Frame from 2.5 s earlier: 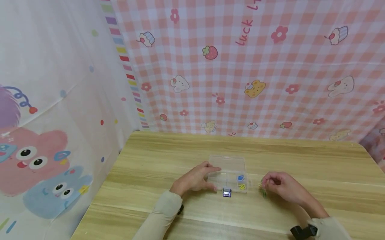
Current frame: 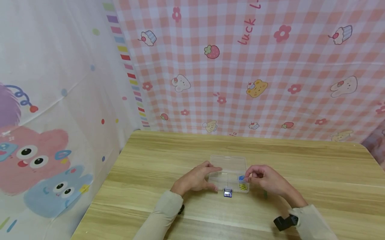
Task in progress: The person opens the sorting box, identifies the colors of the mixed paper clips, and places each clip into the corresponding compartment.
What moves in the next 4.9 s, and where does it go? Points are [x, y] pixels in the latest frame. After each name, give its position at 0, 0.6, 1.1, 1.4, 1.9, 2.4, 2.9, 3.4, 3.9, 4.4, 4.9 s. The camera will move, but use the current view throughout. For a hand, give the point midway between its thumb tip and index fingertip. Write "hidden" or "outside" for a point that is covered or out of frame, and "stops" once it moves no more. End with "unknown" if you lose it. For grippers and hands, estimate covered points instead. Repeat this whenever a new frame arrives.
green paper clip: [265, 183] [265, 183] [265, 183] [265, 183] [264, 183] [264, 183] [264, 182] [264, 183] [263, 182] [262, 179] [260, 176]
right hand: [244, 177] [258, 177] [261, 179] [261, 180] [260, 179] [260, 179] [261, 180] [260, 180] [260, 179] [261, 175] [259, 172]

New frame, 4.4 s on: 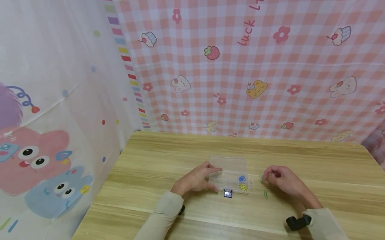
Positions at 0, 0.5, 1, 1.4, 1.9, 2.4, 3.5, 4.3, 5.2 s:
green paper clip: [262, 179] [260, 176] [257, 171] [250, 168] [243, 167] [237, 170] [234, 174] [231, 178] [231, 178]
right hand: [261, 175] [259, 172] [255, 168] [249, 165] [240, 165] [235, 166] [233, 167] [252, 173] [263, 185]

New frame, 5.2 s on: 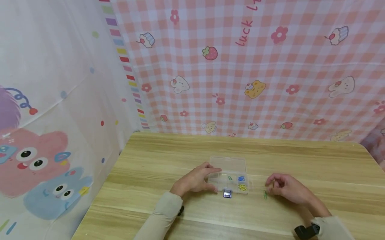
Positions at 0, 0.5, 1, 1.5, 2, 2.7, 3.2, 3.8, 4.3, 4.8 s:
green paper clip: [265, 195] [265, 195] [265, 195] [264, 193] [265, 193] [265, 193] [265, 193] [261, 187] [255, 181] [249, 176]
right hand: [262, 185] [261, 188] [261, 190] [262, 191] [262, 190] [262, 190] [263, 190] [258, 182] [254, 176] [247, 172]

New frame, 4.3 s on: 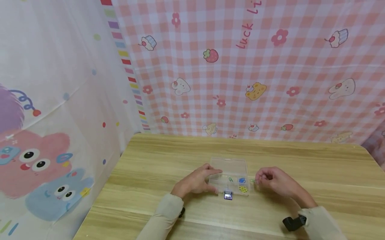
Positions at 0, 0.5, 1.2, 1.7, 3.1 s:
green paper clip: [256, 183] [249, 178] [241, 175] [237, 175] [237, 180]
right hand: [254, 178] [248, 174] [241, 172] stops

